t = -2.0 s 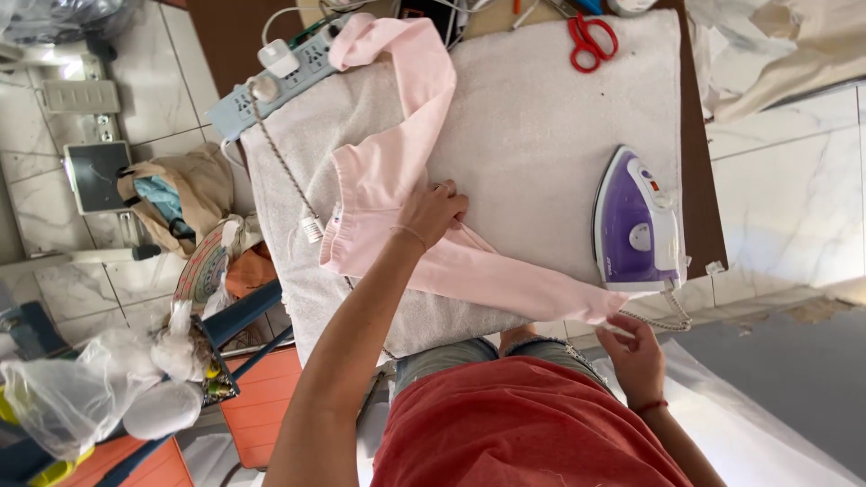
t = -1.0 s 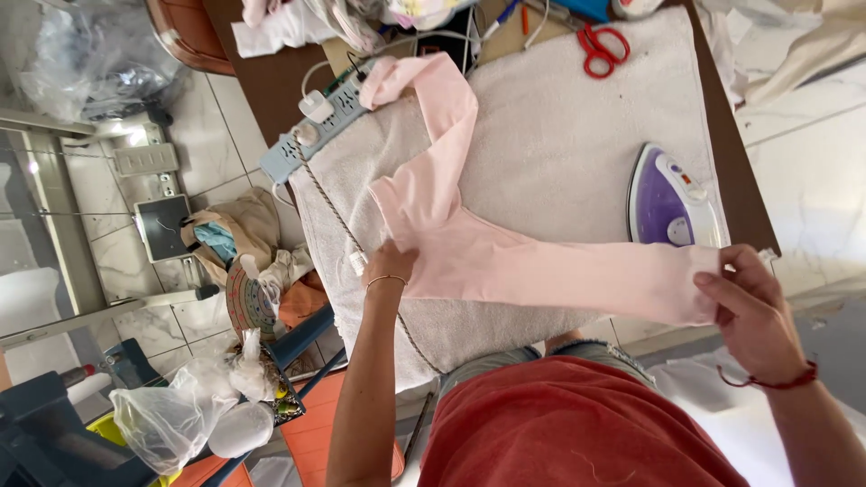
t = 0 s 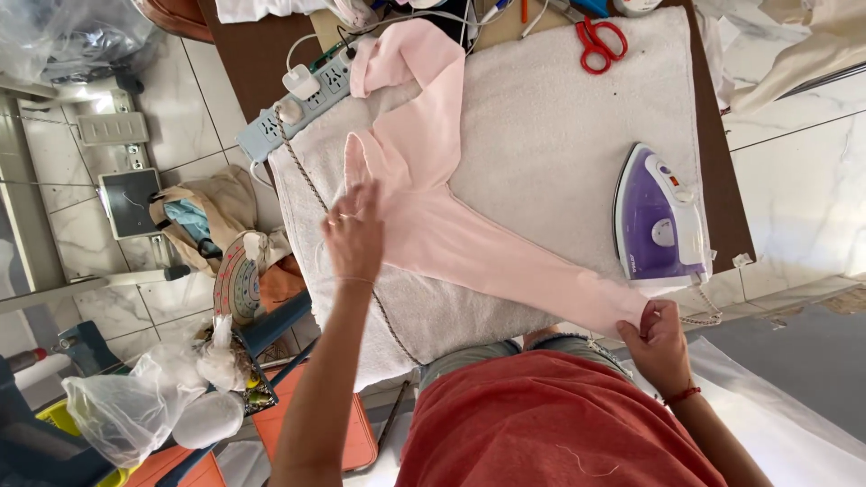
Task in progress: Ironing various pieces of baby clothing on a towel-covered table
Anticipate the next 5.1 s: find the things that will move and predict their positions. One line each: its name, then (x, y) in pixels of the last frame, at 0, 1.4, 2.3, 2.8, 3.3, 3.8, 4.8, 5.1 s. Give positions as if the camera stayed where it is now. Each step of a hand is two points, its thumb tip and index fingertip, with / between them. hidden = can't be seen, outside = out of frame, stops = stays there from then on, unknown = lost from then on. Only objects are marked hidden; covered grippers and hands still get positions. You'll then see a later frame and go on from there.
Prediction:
pink baby leggings: (433, 223) (425, 210) (425, 210) (425, 210) (419, 204) (395, 190) (382, 195) (383, 191)
purple and white iron: (659, 223) (661, 282) (441, 333) (490, 377) (341, 345) (321, 312) (302, 299) (305, 285)
left hand: (387, 220)/(383, 187) (606, 355)/(617, 348) (406, 312)/(404, 301) (401, 296)/(385, 279) (358, 237)/(342, 241) (353, 248)/(338, 233) (345, 235)/(333, 240) (344, 234)/(332, 237)
right hand: (619, 327)/(643, 309) (665, 232)/(688, 201) (476, 286)/(468, 251) (563, 334)/(561, 297) (419, 297)/(405, 267) (402, 270)/(401, 234) (394, 264)/(395, 231) (387, 255)/(384, 221)

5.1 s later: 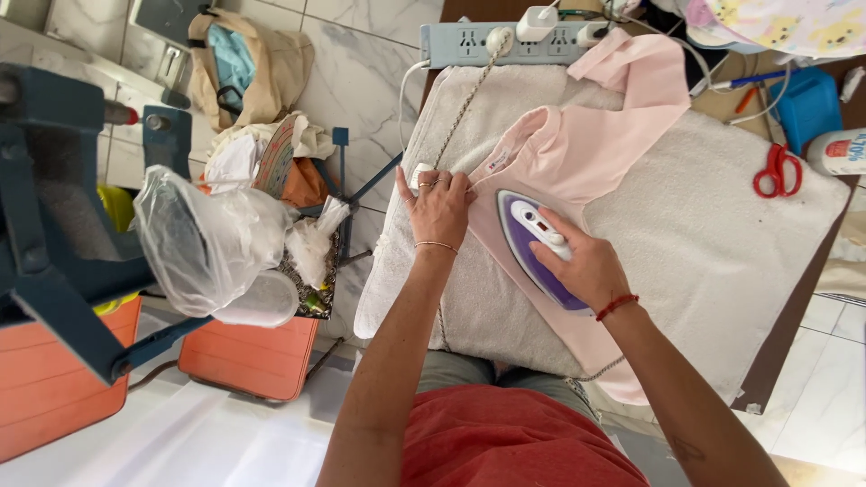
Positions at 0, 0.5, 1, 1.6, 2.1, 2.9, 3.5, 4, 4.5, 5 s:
pink baby leggings: (555, 183) (544, 204) (553, 209) (588, 222) (588, 222) (588, 222) (588, 222) (595, 239) (689, 473) (557, 317)
purple and white iron: (541, 248) (582, 303) (574, 300) (618, 367) (610, 322) (565, 257) (643, 379) (756, 314) (776, 327) (776, 327)
left hand: (473, 194)/(462, 189) (472, 195)/(460, 189) (472, 195)/(463, 190) (517, 248)/(526, 230) (526, 271)/(519, 231) (495, 252)/(486, 219) (500, 242)/(509, 210) (606, 155)/(588, 159) outside (598, 251)/(558, 244)
right hand: (536, 246)/(547, 212) (575, 295)/(593, 265) (573, 321)/(572, 281) (616, 377)/(629, 347) (611, 322)/(625, 288) (562, 261)/(569, 224) (652, 397)/(657, 365) (772, 315)/(847, 283) (654, 376)/(622, 376) (662, 413)/(660, 412)

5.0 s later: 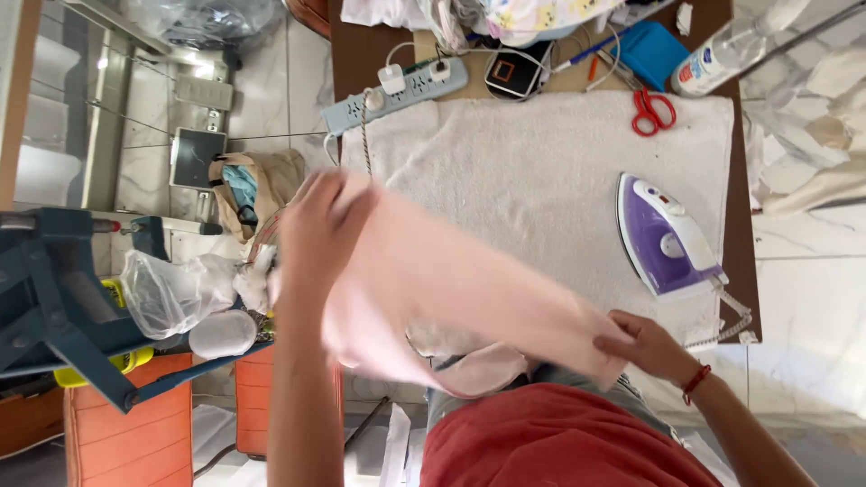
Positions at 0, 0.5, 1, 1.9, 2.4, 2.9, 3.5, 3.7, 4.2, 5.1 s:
pink baby leggings: (426, 271) (447, 196) (451, 194) (459, 199) (446, 204) (446, 204) (446, 204) (446, 204) (453, 195) (454, 196)
purple and white iron: (667, 237) (667, 237) (667, 237) (667, 237) (667, 237) (608, 287) (601, 312) (609, 308) (547, 243) (576, 285)
left hand: (380, 199)/(350, 203) (578, 315)/(576, 301) (597, 309)/(590, 304) (576, 303)/(582, 283) (632, 383)/(652, 350) (461, 288)/(458, 271) (452, 267)/(456, 255) (440, 222)/(444, 214) (448, 135)/(432, 125) (435, 119)/(430, 115)
right hand: (595, 342)/(599, 344) (627, 316)/(618, 312) (626, 302)/(621, 304) (641, 324)/(651, 324) (693, 252)/(713, 235) (599, 292)/(618, 266) (583, 317)/(591, 282) (596, 304)/(608, 273) (524, 243)/(548, 217) (553, 271)/(580, 251)

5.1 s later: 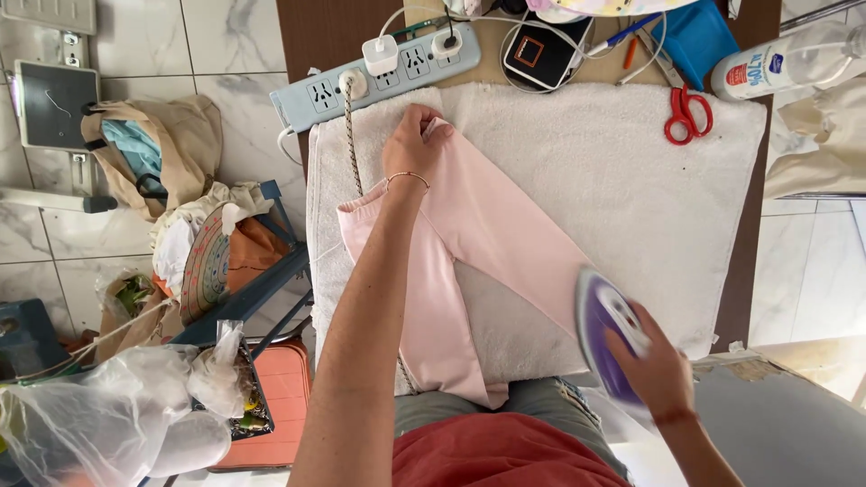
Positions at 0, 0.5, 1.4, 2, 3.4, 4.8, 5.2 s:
pink baby leggings: (460, 216) (451, 217) (443, 192) (449, 207) (458, 238) (663, 450) outside
purple and white iron: (616, 338) (556, 276) (482, 242) (511, 268) (679, 256) hidden (692, 253)
left hand: (446, 128)/(437, 120) (442, 133)/(438, 121) (439, 131)/(437, 120) (436, 131)/(436, 122) (435, 241)/(414, 232) unknown
right hand: (599, 334)/(623, 303) (546, 281)/(562, 245) (475, 266)/(468, 222) (502, 296)/(500, 251) (680, 257)/(714, 217) (726, 360)/(649, 291) outside/(814, 419)

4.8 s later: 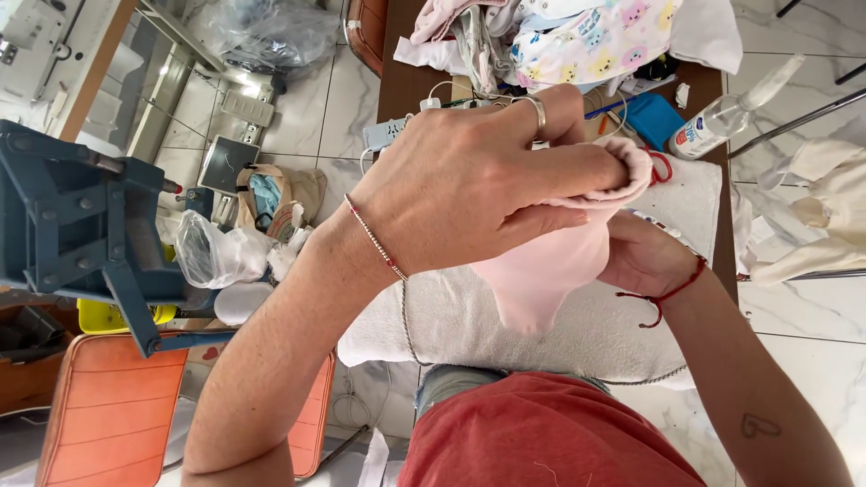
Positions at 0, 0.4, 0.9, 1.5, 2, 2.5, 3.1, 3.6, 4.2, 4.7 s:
pink baby leggings: (548, 264) (546, 267) (530, 218) (483, 296) (489, 293) (516, 248) (543, 251) (543, 247) (538, 243) (486, 299)
left hand: (589, 195)/(599, 175) (583, 221)/(597, 204) (453, 225)/(466, 249) (409, 370)/(413, 375) (410, 359)/(414, 367) (464, 292)/(470, 286) (532, 208)/(519, 198) (508, 258)/(496, 250) (481, 258)/(477, 252) (426, 361)/(421, 350)
right hand: (597, 220)/(571, 211) (616, 249)/(601, 193) (624, 206)/(628, 205) (557, 219)/(572, 204) (556, 205)/(565, 188) (496, 315)/(485, 291) (567, 269)/(550, 284) (543, 275)/(553, 276) (567, 205)/(580, 202) (549, 223)/(564, 202)

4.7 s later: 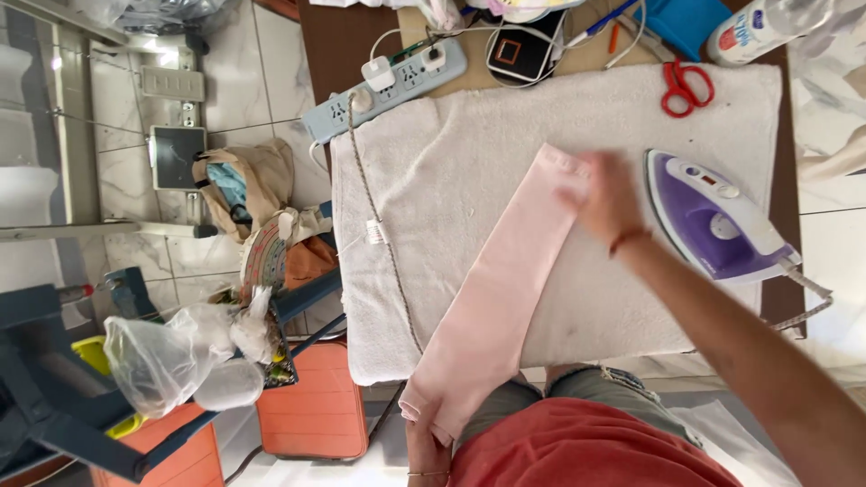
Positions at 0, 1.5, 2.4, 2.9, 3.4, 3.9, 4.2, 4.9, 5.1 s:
pink baby leggings: (494, 298) (515, 283) outside outside outside outside outside hidden hidden
second pair of pink baby leggings: outside outside outside outside outside (495, 151) (540, 153) (492, 282) (490, 281)
left hand: (440, 398)/(432, 376) (536, 297)/(495, 255) (515, 214)/(522, 182) outside outside unknown
right hand: (556, 201)/(571, 169) (509, 277)/(530, 239) outside outside (604, 236)/(599, 219) (652, 134)/outside (646, 339)/(692, 352) (693, 347)/(686, 335) (693, 317)/(711, 304)

